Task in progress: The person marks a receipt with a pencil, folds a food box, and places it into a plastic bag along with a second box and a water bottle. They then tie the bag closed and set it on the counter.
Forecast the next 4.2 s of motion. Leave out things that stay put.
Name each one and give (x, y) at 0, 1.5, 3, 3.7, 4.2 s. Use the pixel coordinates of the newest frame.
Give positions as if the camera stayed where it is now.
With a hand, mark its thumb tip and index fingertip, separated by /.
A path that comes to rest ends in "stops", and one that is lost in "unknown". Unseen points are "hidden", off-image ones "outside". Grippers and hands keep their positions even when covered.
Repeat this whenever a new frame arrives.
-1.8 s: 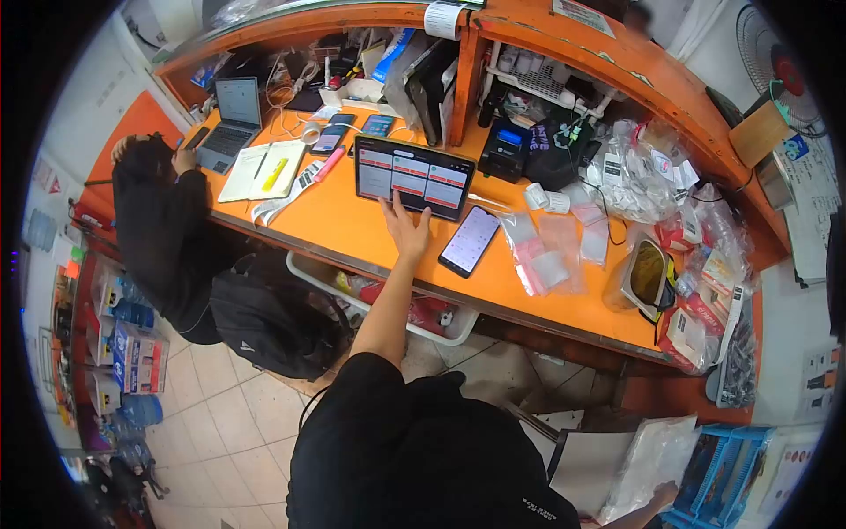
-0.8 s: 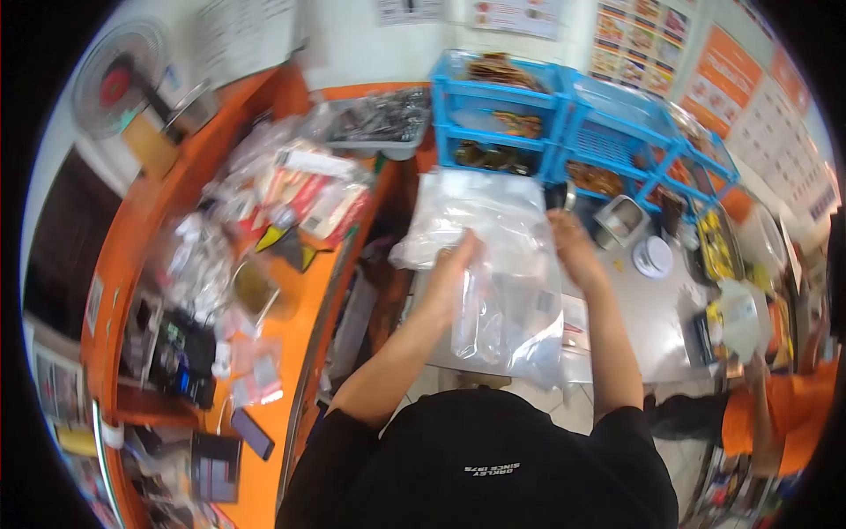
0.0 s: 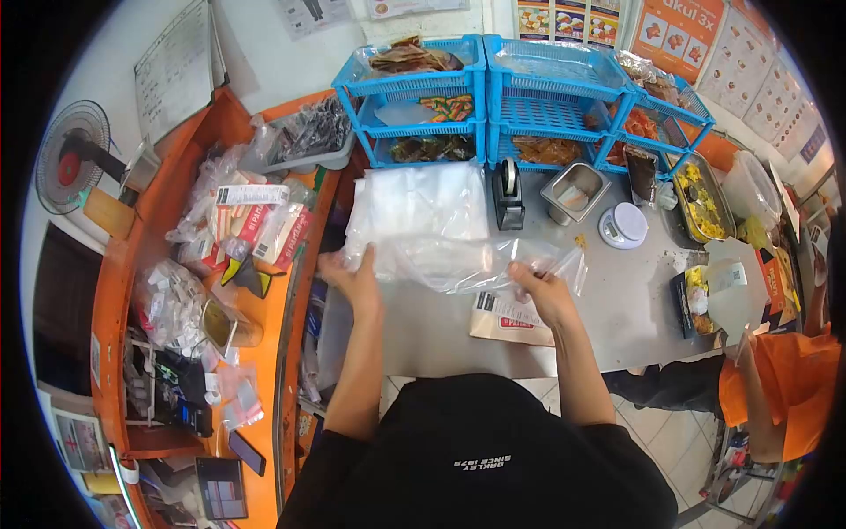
clear plastic carrier bag: (449, 264) (423, 308) (450, 317) (455, 305) (457, 300)
left hand: (362, 241)/(353, 236) (378, 320)/(366, 273) (434, 326)/(441, 294) (413, 112)/(404, 112) (393, 113)/(391, 112)
right hand: (505, 272)/(501, 274) (486, 252)/(468, 294) (479, 327)/(484, 293) (460, 304)/(456, 287) (410, 113)/(419, 97)

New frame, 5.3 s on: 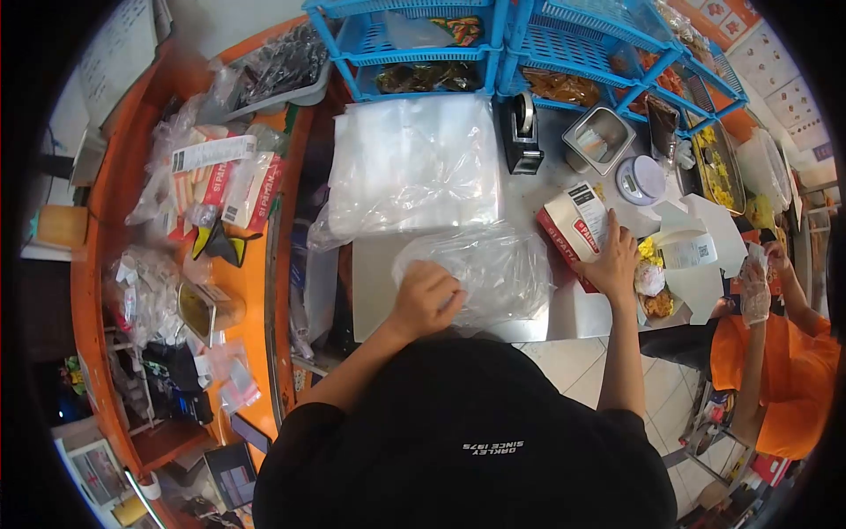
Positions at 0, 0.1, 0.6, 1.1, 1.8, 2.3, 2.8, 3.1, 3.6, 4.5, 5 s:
clear plastic carrier bag: (478, 275) (477, 280) (467, 276) (476, 279) (424, 370) (443, 298) (402, 235) (434, 209) (449, 312) (468, 302) (443, 318)
closed red and cream food box: (576, 229) (565, 229) (470, 279) (476, 275) (477, 305) (477, 328) (451, 273) (527, 244) (460, 279) (432, 284) (454, 295)
left hand: (459, 297)/(456, 291) (436, 284)/(432, 281) (412, 246)/(411, 236) (412, 275)/(411, 267) (400, 398)/(399, 305) (467, 347)/(482, 323) (466, 252)/(452, 246) (474, 190)/(469, 206) (460, 291)/(459, 286) (444, 293)/(451, 282) (438, 298)/(442, 291)
right hand: (574, 261)/(615, 209) (567, 273)/(606, 209) (498, 283)/(518, 235) (543, 309)/(546, 300) (434, 369)/(432, 359) (364, 241)/(374, 236) (490, 272)/(517, 240) (528, 278)/(527, 214) (597, 135)/(598, 137) (604, 135)/(613, 138) (601, 140)/(609, 147)

